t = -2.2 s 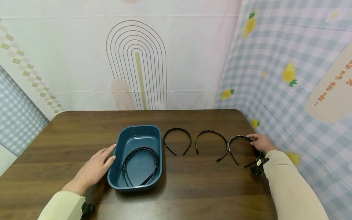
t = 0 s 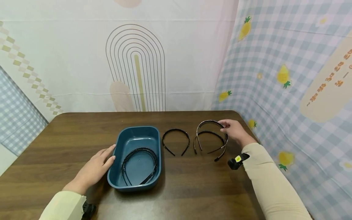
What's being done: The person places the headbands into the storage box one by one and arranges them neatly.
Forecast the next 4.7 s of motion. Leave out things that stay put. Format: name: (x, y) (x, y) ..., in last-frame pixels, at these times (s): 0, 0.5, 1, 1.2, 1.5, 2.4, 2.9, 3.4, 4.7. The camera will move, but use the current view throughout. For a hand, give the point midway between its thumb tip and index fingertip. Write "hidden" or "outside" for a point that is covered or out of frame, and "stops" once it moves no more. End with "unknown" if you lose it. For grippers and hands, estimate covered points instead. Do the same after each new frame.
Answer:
black and silver toothed headband: (211, 122) (199, 124) (185, 125) (178, 125) (171, 125) (151, 127) (144, 129) (139, 131) (136, 143)
right hand: (220, 126) (209, 128) (194, 129) (188, 129) (181, 130) (161, 131) (153, 132) (148, 134) (144, 145)

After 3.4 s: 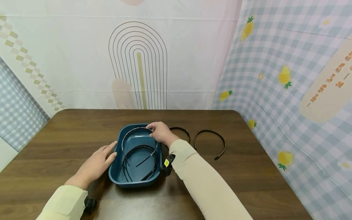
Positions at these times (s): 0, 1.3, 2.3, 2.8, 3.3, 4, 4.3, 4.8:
black and silver toothed headband: (140, 128) (137, 140) (137, 145) stops
right hand: (149, 132) (144, 142) (144, 142) (145, 136) (153, 128) (173, 125) (184, 126) (196, 127)

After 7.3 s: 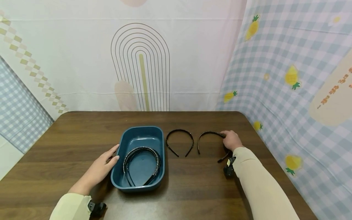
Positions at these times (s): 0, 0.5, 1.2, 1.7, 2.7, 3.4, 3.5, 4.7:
black and gold toothed headband: (212, 133) (213, 132) (212, 129) (209, 127) (193, 124) (182, 123) (181, 123) (156, 128)
right hand: (224, 136) (225, 136) (223, 132) (220, 130) (209, 125) (198, 123) (195, 123) (175, 126)

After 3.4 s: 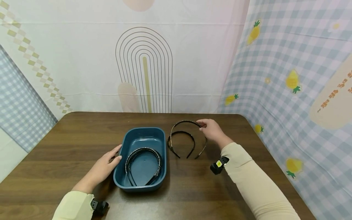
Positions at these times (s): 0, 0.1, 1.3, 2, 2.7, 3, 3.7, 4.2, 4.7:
black and gold toothed headband: (187, 121) (184, 120) (164, 124) (153, 128) (145, 133) (143, 135) (141, 138) (142, 141) (143, 149)
right hand: (199, 125) (197, 125) (177, 128) (166, 131) (157, 136) (155, 137) (153, 139) stops

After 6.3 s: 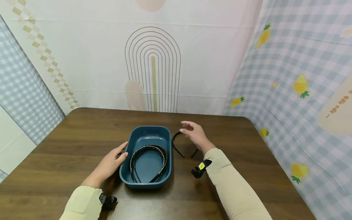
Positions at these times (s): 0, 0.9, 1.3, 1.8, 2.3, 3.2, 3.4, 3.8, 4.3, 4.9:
thin black headband: (179, 133) (179, 133) (179, 133) (186, 131) (187, 131) (185, 132) (185, 132) (184, 132) (186, 129) (186, 126)
right hand: (182, 126) (193, 131) (196, 133) (196, 135) (196, 137) (197, 137) (197, 137) (197, 137) (198, 136) (198, 132)

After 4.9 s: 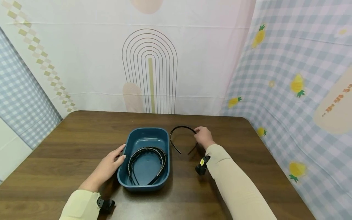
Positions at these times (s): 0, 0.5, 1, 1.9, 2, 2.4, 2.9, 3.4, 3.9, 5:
thin black headband: (183, 126) (182, 122) (178, 122) (166, 125) (165, 125) (158, 128) (151, 131) (149, 135) (147, 139) (146, 147)
right hand: (196, 133) (195, 130) (192, 130) (181, 133) (180, 134) (172, 137) (167, 139) (163, 142) (160, 144) (158, 146)

